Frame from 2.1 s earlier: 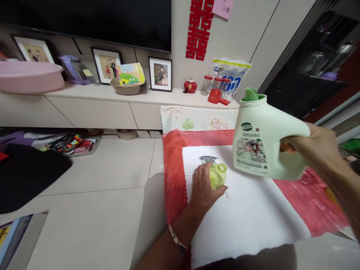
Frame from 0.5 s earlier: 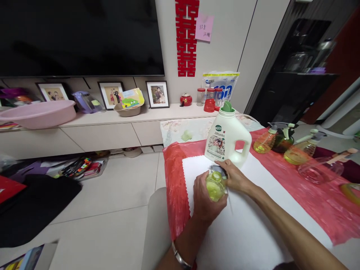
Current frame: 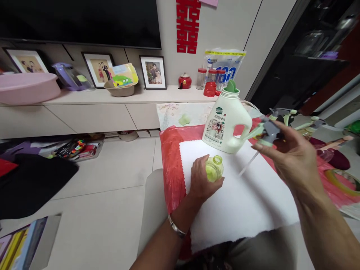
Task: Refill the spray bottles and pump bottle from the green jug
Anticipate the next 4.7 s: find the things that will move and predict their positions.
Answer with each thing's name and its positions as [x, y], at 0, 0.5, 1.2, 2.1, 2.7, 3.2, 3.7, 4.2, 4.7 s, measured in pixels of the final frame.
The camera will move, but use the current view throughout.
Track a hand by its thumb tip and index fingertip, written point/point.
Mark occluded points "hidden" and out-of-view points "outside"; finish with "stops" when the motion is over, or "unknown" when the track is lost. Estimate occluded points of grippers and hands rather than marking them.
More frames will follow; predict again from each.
gray trigger spray head: [268, 133] [230, 134] [218, 154] [219, 153] [220, 153] stops
right hand: [253, 146]/[266, 122] [222, 146]/[237, 119] [216, 162]/[223, 136] [217, 164]/[217, 152] [215, 165]/[214, 155] [214, 164]/[216, 155] [212, 165]/[215, 158] [223, 166]/[229, 139] [214, 164]/[224, 135]

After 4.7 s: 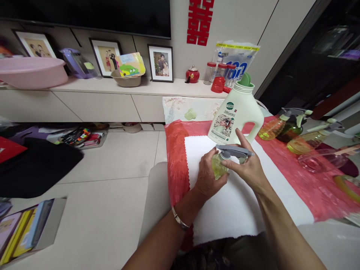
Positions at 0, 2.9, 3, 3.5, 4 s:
clear yellow-green spray bottle: [219, 166] [322, 139] stops
gray trigger spray head: [232, 151] [334, 126] stops
left hand: [224, 173]/[215, 149] [218, 172]/[221, 159] [218, 172]/[221, 159] [210, 168]/[213, 149] [207, 167]/[215, 153]
right hand: [222, 159]/[233, 131] [280, 155]/[301, 156] [275, 166]/[294, 160] [226, 174]/[239, 157] [233, 176]/[240, 156]

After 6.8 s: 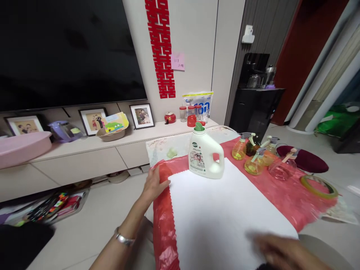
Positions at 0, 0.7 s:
pale green detergent jug: [204, 154] [209, 165]
left hand: [170, 180]/[161, 165] [209, 166]/[196, 145]
right hand: [260, 224]/[253, 213] [225, 165]/[221, 159]

